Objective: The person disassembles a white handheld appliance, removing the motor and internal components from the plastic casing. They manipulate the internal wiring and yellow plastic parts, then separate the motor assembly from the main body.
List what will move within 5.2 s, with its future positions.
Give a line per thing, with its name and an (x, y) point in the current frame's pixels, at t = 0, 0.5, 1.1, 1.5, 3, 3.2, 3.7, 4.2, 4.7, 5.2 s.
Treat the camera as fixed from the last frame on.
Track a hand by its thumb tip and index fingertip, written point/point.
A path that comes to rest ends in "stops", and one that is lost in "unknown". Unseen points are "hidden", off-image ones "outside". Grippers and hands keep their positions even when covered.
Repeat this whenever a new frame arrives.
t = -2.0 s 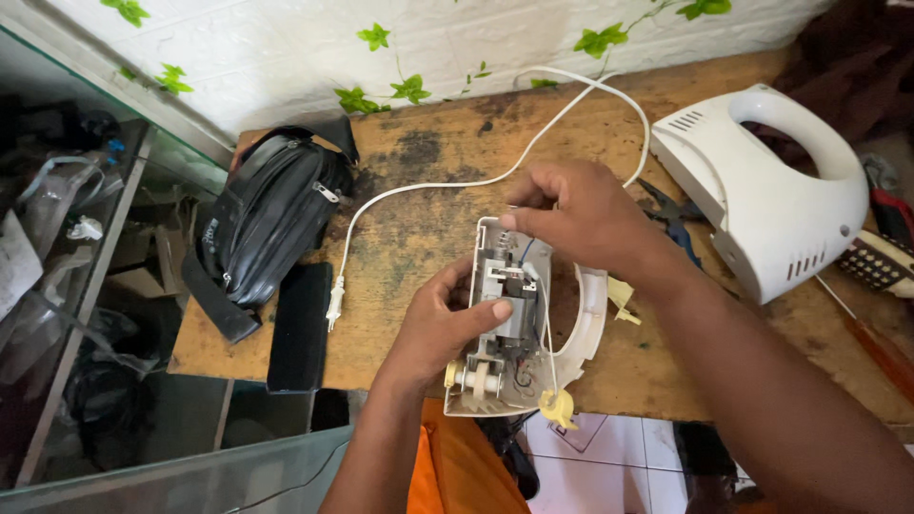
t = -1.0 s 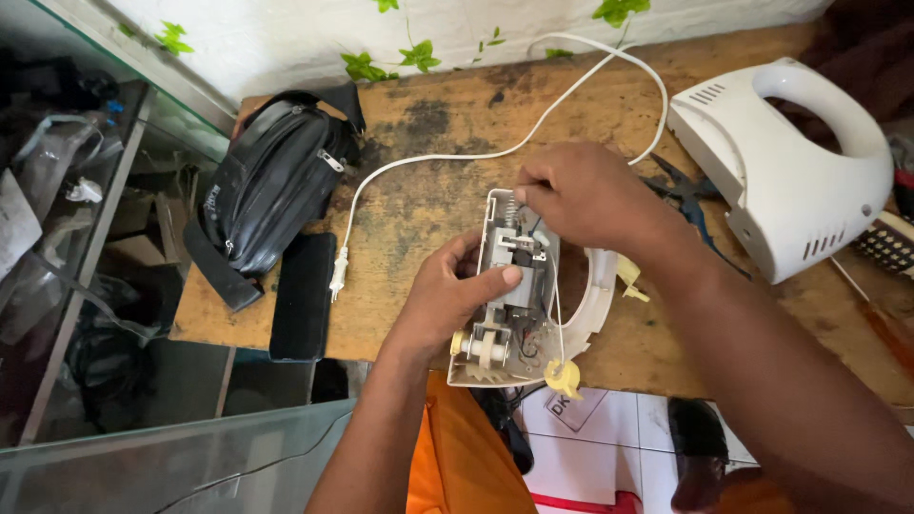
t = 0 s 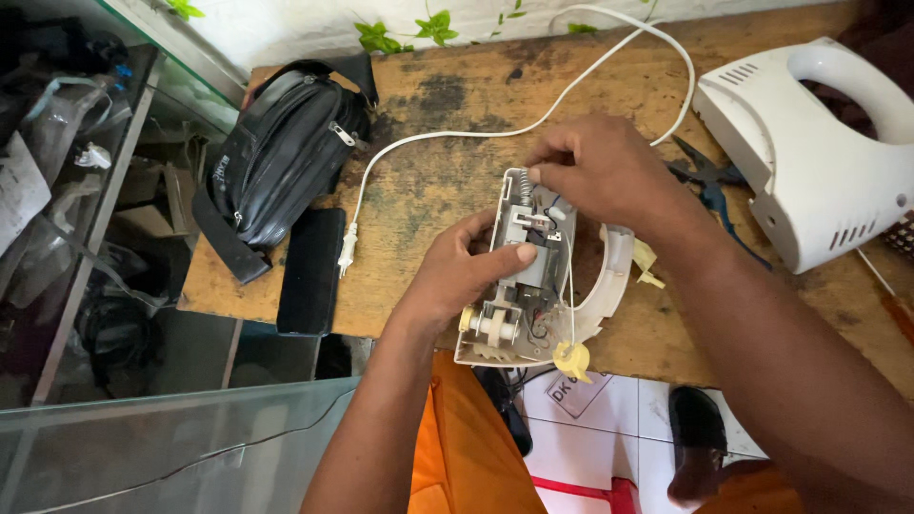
round yellow switch knob: (573, 358) (573, 358) (573, 358) (573, 358) (573, 358) (573, 358) (573, 358) (573, 358) (572, 338) (571, 334)
small metal coil spring: (526, 187) (514, 191) (507, 199) (496, 219) stops
left hand: (544, 251)/(526, 221) (529, 245)/(527, 217) (523, 241)/(510, 216) (524, 238)/(527, 227) (519, 236)/(497, 200) (519, 234)/(503, 202) (509, 221)/(493, 202) (447, 255)/(443, 224) (459, 289)/(448, 251) (536, 348)/(529, 291)
right hand: (534, 178)/(531, 172) (530, 176)/(529, 173) (522, 169)/(520, 172) (543, 124)/(548, 142) (640, 290)/(681, 253) (632, 294)/(674, 263) (647, 307)/(665, 277) (636, 343)/(640, 317) (559, 352)/(575, 310) (574, 353)/(581, 317)

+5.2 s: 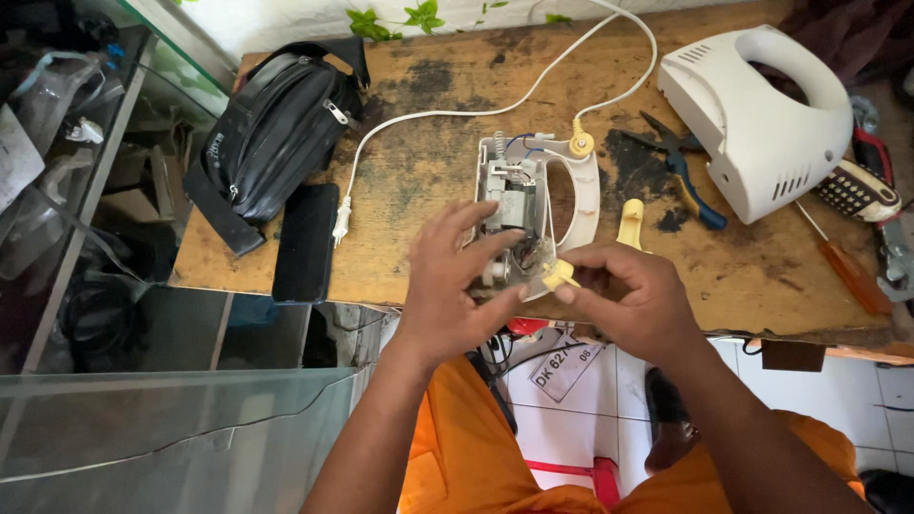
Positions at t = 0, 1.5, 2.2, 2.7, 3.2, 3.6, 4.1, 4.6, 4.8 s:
open white mixer half with motor: (524, 217) (536, 202) (541, 196) (543, 202) (542, 205) (544, 206) (540, 208) (529, 217) (525, 220)
round yellow switch knob: (558, 274) (580, 252) (587, 237) (596, 233) (596, 226) (592, 244) (581, 254) (595, 250) (603, 251)
left hand: (527, 291)/(520, 240) (540, 281)/(547, 226) (544, 264)/(536, 213) (542, 278)/(538, 217) (542, 275)/(542, 217) (540, 277)/(542, 219) (540, 281)/(542, 215) (526, 279)/(484, 196) (476, 228)/(434, 202)
right hand: (560, 299)/(565, 266) (590, 265)/(590, 238) (582, 264)/(593, 218) (583, 251)/(585, 224) (592, 246)/(583, 218) (585, 262)/(578, 232) (586, 255)/(580, 234) (601, 241)/(598, 223) (594, 275)/(610, 213)

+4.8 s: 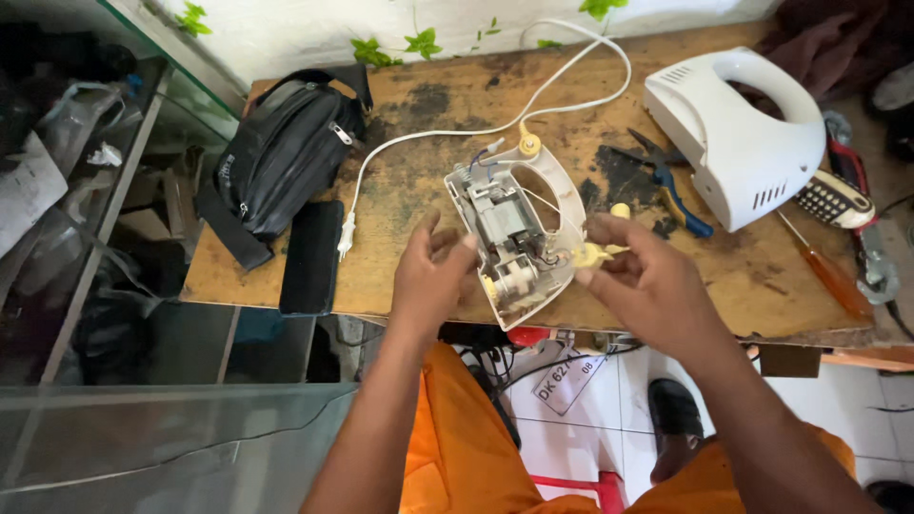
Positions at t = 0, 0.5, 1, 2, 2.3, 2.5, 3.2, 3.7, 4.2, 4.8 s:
open white mixer half with motor: (517, 228) (513, 226) (515, 227) (499, 239) (499, 236) (504, 228) stops
small metal coil spring: (461, 173) hidden hidden hidden hidden hidden (382, 165) (392, 171) (413, 125) (428, 139)
left hand: (470, 236)/(431, 214) (461, 185)/(457, 167) (454, 194)/(443, 168) (455, 202)/(438, 183) (457, 205)/(442, 189) (456, 202)/(436, 180) (420, 180)/(419, 158) (428, 181)/(424, 168) (447, 192)/(439, 173) (450, 191)/(450, 175)
right hand: (583, 279)/(596, 220) (566, 272)/(569, 239) (570, 264)/(561, 199) (417, 210)/(423, 191) (414, 193)/(427, 191) (422, 164)/(427, 157) (404, 179)/(401, 171) (423, 156)/(415, 139) (443, 151)/(451, 131) (466, 152)/(469, 148)

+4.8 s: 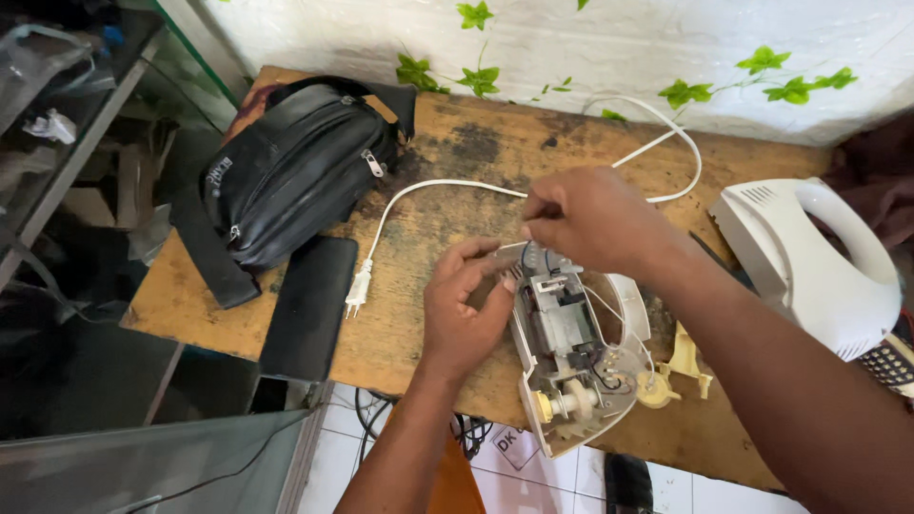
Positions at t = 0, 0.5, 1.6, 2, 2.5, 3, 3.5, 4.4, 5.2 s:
small metal coil spring: (529, 237) (533, 255) (543, 259) (541, 266) (538, 258) (528, 262) (526, 259) (525, 257) (521, 266)
left hand: (509, 278)/(510, 259) (516, 281)/(518, 264) (524, 286)/(530, 264) (543, 295)/(530, 266) (517, 289)/(520, 259) (521, 288)/(514, 254) (513, 288)/(507, 238) (517, 284)/(510, 237) (515, 282)/(512, 246)
right hand: (530, 232)/(531, 226) (526, 234)/(524, 234) (539, 228)/(532, 224) (535, 245)/(532, 237) (535, 232)/(532, 229) (523, 238)/(527, 238) (526, 235)/(523, 238) (520, 234)/(520, 236) (521, 249)/(525, 245)

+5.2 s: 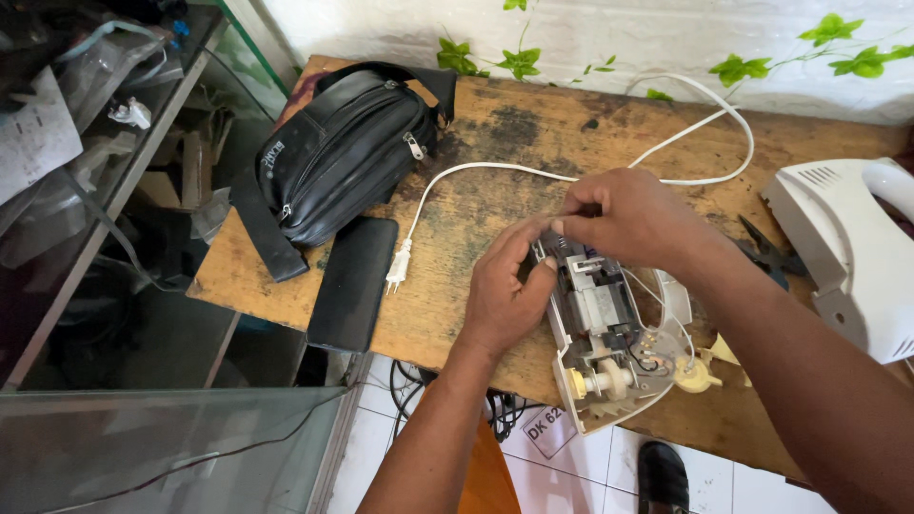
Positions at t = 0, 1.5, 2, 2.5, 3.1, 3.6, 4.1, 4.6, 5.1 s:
yellow plastic ejector lever: (721, 351) (721, 351) (721, 351) (721, 351) (726, 331) (718, 329) (716, 317) stops
left hand: (552, 260)/(550, 224) (568, 260)/(555, 221) (579, 264)/(559, 213) stops
right hand: (558, 228)/(562, 225) (563, 227)/(560, 226) (572, 220)/(570, 225) (705, 302)/(742, 305) (720, 300)/(716, 285) (714, 310)/(714, 286) (728, 356)/(715, 338) (691, 406)/(684, 355) (683, 405)/(679, 357)

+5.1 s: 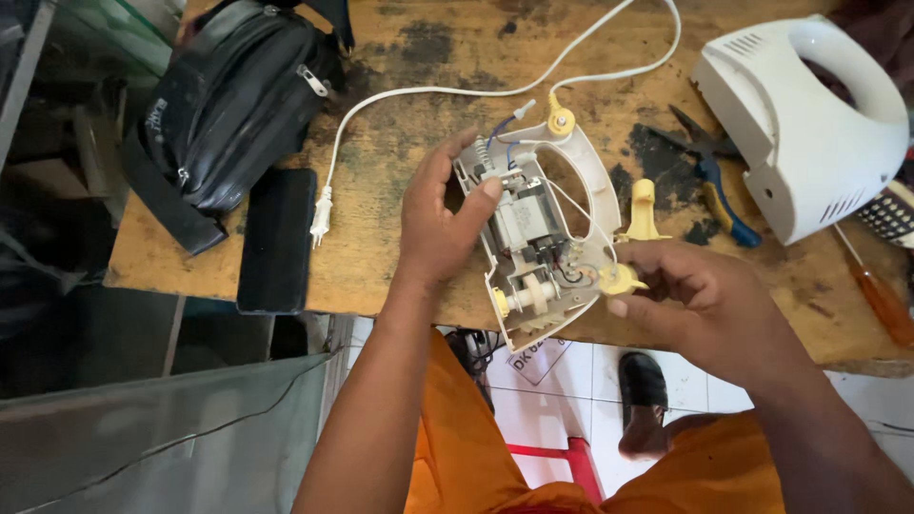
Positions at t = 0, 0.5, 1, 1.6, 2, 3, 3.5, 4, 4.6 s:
round yellow switch knob: (618, 280) (626, 281) (623, 277) (621, 285) (615, 267) (614, 254) (612, 242) (611, 239) (611, 250)
yellow plastic ejector lever: (643, 214) (643, 214) (643, 214) (643, 214) (643, 214) (643, 214) (643, 214) (633, 197) (648, 193)
right hand: (616, 307)/(610, 261) (619, 299)/(611, 267) (622, 295)/(617, 255) (611, 287)/(623, 274) (631, 264)/(625, 284) (631, 239)/(632, 267) (628, 222)/(628, 256) (628, 220)/(624, 250) (620, 258)/(606, 238)

